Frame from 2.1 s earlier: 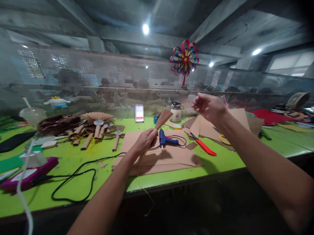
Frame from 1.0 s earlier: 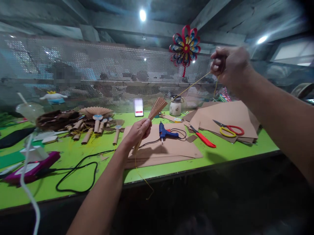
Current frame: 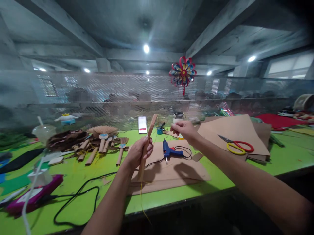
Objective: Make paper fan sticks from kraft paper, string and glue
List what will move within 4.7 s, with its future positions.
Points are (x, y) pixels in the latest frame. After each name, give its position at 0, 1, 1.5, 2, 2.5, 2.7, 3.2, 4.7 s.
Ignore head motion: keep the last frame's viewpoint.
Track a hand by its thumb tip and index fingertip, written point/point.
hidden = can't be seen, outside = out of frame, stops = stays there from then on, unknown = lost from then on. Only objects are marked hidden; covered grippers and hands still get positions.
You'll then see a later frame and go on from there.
pleated kraft paper fan stick: (147, 142) (151, 144) (153, 144) (154, 145) (156, 147) (156, 148) (157, 147) (146, 136)
yellow string: (166, 133) (168, 117) (176, 112) (175, 111) (189, 108) (194, 107) (196, 109) (132, 180)
left hand: (149, 137)/(151, 144) (152, 140)/(158, 143) (153, 141)/(156, 148) (155, 143)/(157, 151) (157, 144)/(159, 152) (157, 145)/(159, 153) (157, 145)/(158, 153) (148, 139)/(147, 140)
right hand: (170, 125)/(171, 130) (169, 116)/(175, 118) (174, 99)/(175, 102) (174, 96)/(178, 100) (199, 85)/(199, 88) (205, 84)/(204, 87) (207, 87)/(209, 89) (126, 228)/(142, 222)

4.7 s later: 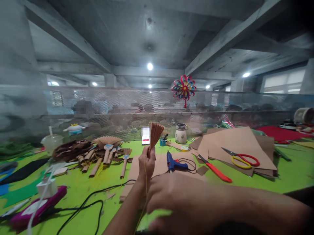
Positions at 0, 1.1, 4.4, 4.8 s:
pleated kraft paper fan stick: (152, 146) (160, 151) (162, 142) (165, 141)
yellow string: (146, 186) (144, 191) (160, 185) (163, 183)
left hand: (154, 149)/(154, 151) (166, 156)/(165, 153) (161, 143)/(165, 145) (166, 142)/(168, 144)
right hand: (143, 231)/(158, 227) (160, 141)/(163, 148) unknown

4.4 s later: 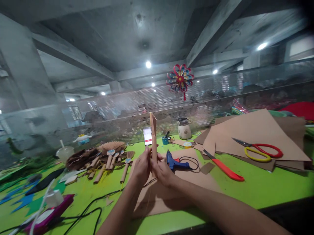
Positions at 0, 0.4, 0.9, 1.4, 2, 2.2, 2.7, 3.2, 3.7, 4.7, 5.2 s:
pleated kraft paper fan stick: (154, 144) (157, 143) (158, 141) (157, 140) (158, 140) (158, 140) (157, 141) (157, 141) (152, 143) (148, 146) (137, 149)
yellow string: (151, 193) (155, 190) (155, 184) (154, 175) (152, 178) (153, 178) hidden hidden hidden hidden (141, 206)
left hand: (150, 146)/(159, 146) (156, 145)/(162, 144) (157, 147)/(157, 150) (155, 151)/(154, 147) (156, 152)/(156, 152) (158, 153)/(158, 155) (158, 151)/(161, 153) (164, 154)/(161, 150) (153, 148)/(150, 144) (151, 148)/(153, 152) (137, 147)/(141, 142)

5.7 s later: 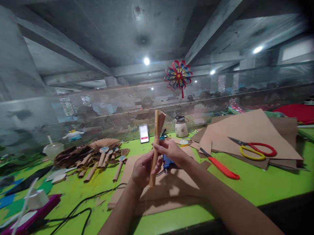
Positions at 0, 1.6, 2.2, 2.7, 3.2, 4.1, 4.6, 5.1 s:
pleated kraft paper fan stick: (156, 147) (161, 142) (170, 130) (216, 118) (208, 140) (160, 203) (158, 200) (150, 202)
small kraft paper sheet: hidden hidden (172, 187) (184, 185) (178, 186) (166, 188) stops
left hand: (154, 152)/(160, 160) (163, 154)/(162, 160) (170, 162)/(170, 156) (176, 183)/(167, 187) unknown
right hand: (154, 146)/(152, 150) (154, 148)/(158, 152) (165, 137)/(166, 140) (214, 128)/(216, 129) (209, 151)/(212, 155) (184, 200)/(186, 198) (178, 199)/(180, 196) (172, 199)/(171, 200)

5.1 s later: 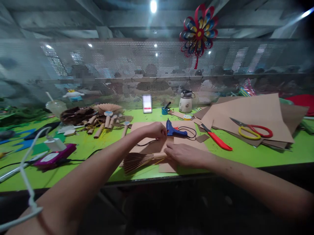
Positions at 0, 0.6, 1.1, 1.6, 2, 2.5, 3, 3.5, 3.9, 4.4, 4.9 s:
pleated kraft paper fan stick: (153, 157) (153, 156) (151, 161) (159, 161) (158, 161) stops
small kraft paper sheet: (166, 150) (169, 155) (171, 164) (173, 160) (173, 163) (169, 162) (175, 159) (175, 159) (173, 156) stops
left hand: (162, 138)/(166, 139) (166, 138)/(167, 137) (164, 158)/(164, 162) (164, 159)/(165, 163) (164, 160)/(165, 162) (164, 160)/(164, 163) (165, 160)/(166, 161) (165, 160)/(169, 159) (164, 160)/(168, 160) (167, 161)/(171, 158) (169, 159)/(168, 161)
right hand: (172, 157)/(171, 158) (167, 160)/(166, 159) (170, 159)/(169, 152) (198, 150)/(205, 158) (193, 168)/(189, 167) (177, 173)/(178, 174) (187, 166)/(184, 169) (182, 165)/(183, 169) (180, 156)/(180, 159) (178, 152)/(179, 154) (179, 156)/(180, 156)

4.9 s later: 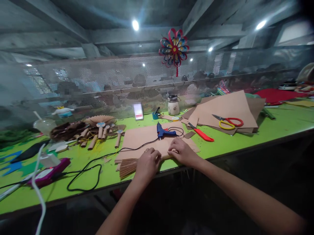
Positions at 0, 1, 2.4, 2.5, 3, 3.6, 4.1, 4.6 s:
left hand: (160, 157)/(160, 158) (163, 156)/(163, 157) (164, 155)/(163, 158) (163, 155)/(163, 158) (163, 154)/(162, 156) (162, 154)/(161, 158) (158, 155)/(157, 152) (159, 153)/(161, 154)
right hand: (169, 152)/(170, 152) (168, 154)/(170, 154) (168, 151)/(170, 154) (168, 149)/(170, 151) (164, 142)/(166, 143) (167, 143)/(170, 146) (169, 151)/(166, 146) (167, 153)/(165, 152)

